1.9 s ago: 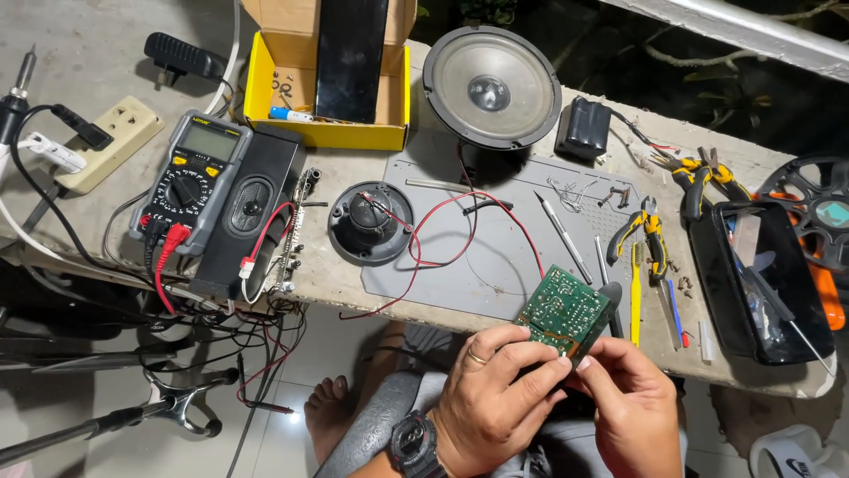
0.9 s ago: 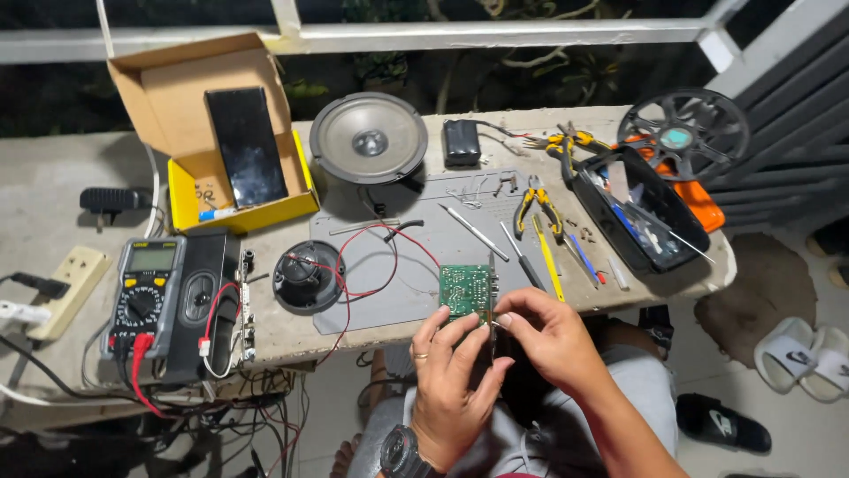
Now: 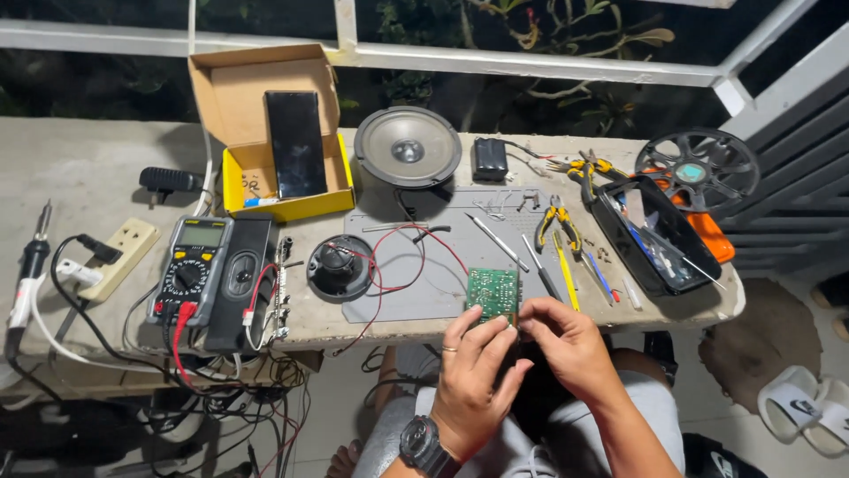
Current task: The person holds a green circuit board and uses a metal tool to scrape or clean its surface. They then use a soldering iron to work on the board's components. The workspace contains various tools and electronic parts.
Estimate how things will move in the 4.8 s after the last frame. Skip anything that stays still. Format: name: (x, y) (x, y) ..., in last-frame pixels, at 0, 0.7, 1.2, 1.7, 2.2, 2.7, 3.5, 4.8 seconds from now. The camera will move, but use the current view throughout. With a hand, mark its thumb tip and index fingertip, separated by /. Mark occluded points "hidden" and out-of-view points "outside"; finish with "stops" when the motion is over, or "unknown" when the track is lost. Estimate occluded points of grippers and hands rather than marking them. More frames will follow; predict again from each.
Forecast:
left hand: (526, 359)/(513, 332) (511, 351)/(501, 327) (514, 349)/(500, 324) (514, 347)/(507, 324) (518, 345)/(486, 309) (529, 314)/(524, 317) (507, 342)/(487, 304) (504, 363)/(468, 313)

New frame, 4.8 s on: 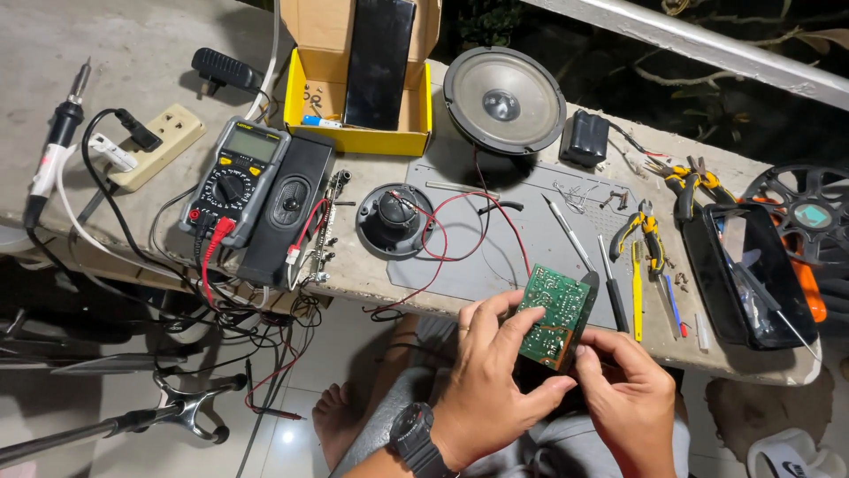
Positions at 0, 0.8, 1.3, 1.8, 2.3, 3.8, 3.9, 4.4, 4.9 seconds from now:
green circuit board with black faceplate: (556, 317) (538, 309) (539, 299) (556, 303) (565, 310) (571, 304) (567, 303) (572, 304) (574, 302)
small thin metal tool: hidden hidden (557, 328) (557, 328) (560, 333) (576, 328) (568, 329) (573, 330) (577, 326)
left hand: (567, 380)/(541, 313) (548, 363)/(530, 305) (537, 338)/(548, 314) (560, 320)/(562, 317) (562, 317)/(552, 326) (561, 313)/(558, 319) stops
right hand: (584, 350)/(574, 338) (566, 343)/(562, 334) (567, 332)/(561, 326) (570, 332)/(563, 331) (571, 333)/(567, 339) (587, 359)/(590, 332) (583, 355)/(582, 330) (590, 337)/(577, 335) (587, 333)/(580, 325)

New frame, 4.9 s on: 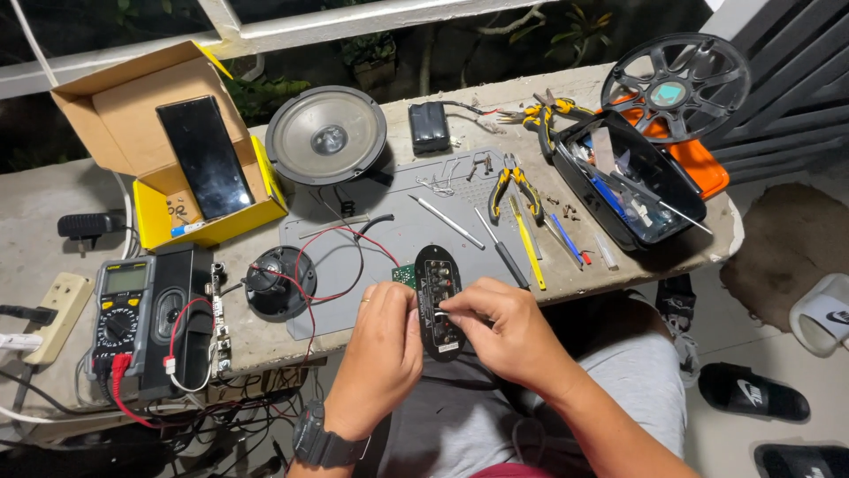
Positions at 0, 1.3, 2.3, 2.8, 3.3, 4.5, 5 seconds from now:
green circuit board with black faceplate: (427, 293) (427, 311) (420, 302) (426, 304) (421, 312) (400, 301) (415, 311)
small thin metal tool: (442, 313) (442, 339) (445, 334) (444, 333) hidden hidden hidden
left hand: (412, 309)/(415, 318) (413, 345)/(425, 330) (396, 342)/(401, 336) (409, 341)/(414, 341) (418, 352)/(419, 352) (379, 321)/(376, 272) (393, 332)/(397, 279)
right hand: (454, 315)/(443, 311) (450, 337)/(452, 347) (451, 341)/(454, 346) (453, 336)/(455, 332) (451, 337)/(450, 335) (473, 321)/(466, 313) (448, 328)/(445, 323)

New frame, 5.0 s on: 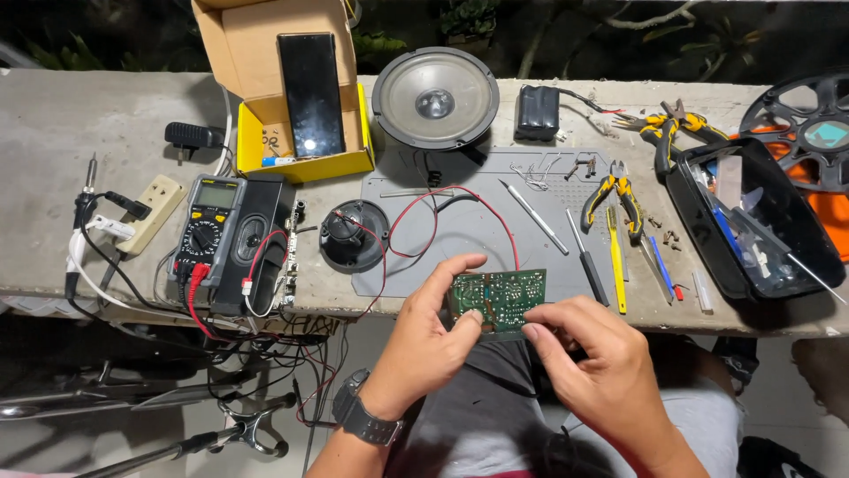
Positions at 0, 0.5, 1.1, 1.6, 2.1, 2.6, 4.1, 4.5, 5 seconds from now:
green circuit board with black faceplate: (499, 301) (502, 301) (497, 297) (502, 291) (505, 284) (514, 269) (515, 277) (532, 295) (533, 309)
left hand: (472, 317)/(486, 265) (476, 314)/(497, 271) (469, 301)/(488, 271) (476, 290)/(491, 257) (475, 282)/(491, 253) (433, 283)/(433, 284) (501, 314)/(497, 315) (496, 322)/(497, 322) (502, 324)/(503, 327)
right hand: (531, 328)/(528, 322) (507, 331)/(504, 324) (516, 331)/(509, 326) (519, 326)/(513, 324) (526, 321)/(509, 305) (534, 298)/(524, 292) (531, 287)/(526, 299) (533, 308)/(552, 242) (531, 314)/(534, 276)

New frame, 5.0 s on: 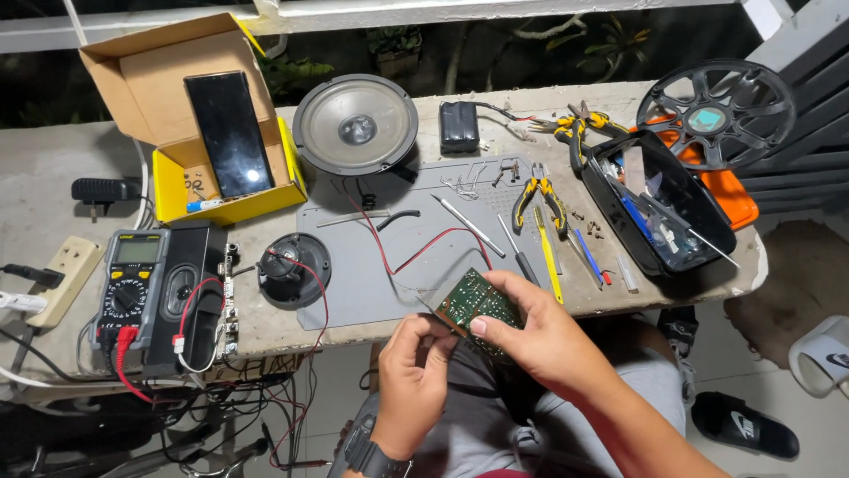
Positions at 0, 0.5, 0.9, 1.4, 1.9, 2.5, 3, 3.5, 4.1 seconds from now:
left hand: (448, 336)/(449, 339) (451, 339)/(450, 342) (455, 337)/(453, 339) (446, 331)/(446, 329) (448, 335)/(453, 328) (429, 350)/(450, 316) (448, 332)/(452, 323) (451, 336)/(455, 329) (444, 330)/(451, 321)
right hand: (475, 322)/(474, 283) (473, 324)/(472, 291) (490, 322)/(482, 284) (482, 321)/(473, 295) stops

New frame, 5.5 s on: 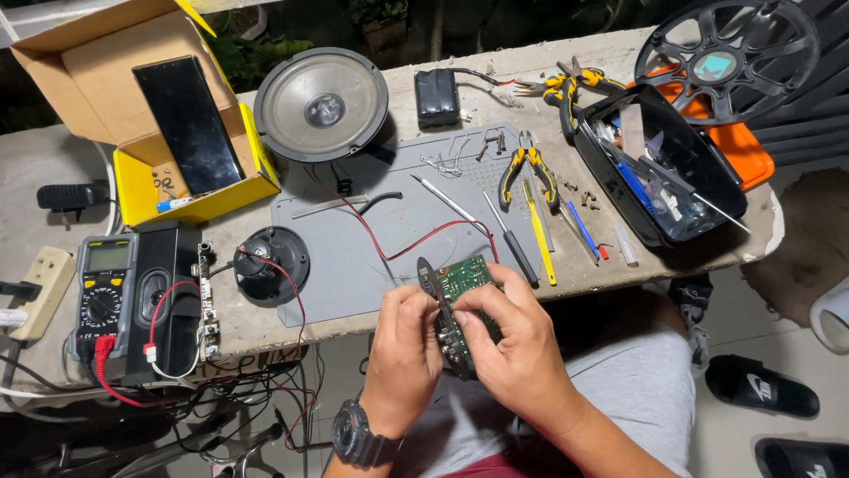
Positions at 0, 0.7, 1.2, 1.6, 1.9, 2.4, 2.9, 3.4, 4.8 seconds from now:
green circuit board with black faceplate: (463, 305) (457, 305) (457, 309) (461, 312) (464, 312) (462, 320) (461, 319) (462, 317) (460, 337)
left hand: (429, 313)/(431, 303) (424, 316)/(421, 300) (427, 320)/(430, 310) (431, 319)/(432, 308) (431, 318)/(432, 308) (425, 321)/(427, 310) (426, 321)/(428, 311) (427, 321)/(428, 313) (426, 335)/(426, 281)
right hand: (466, 314)/(459, 310) (452, 312)/(452, 312) (454, 316)/(455, 317) (470, 316)/(465, 312) (472, 312)/(479, 284) (456, 315)/(472, 281) (455, 310)/(475, 277) (454, 308)/(477, 279) (466, 329)/(478, 287)

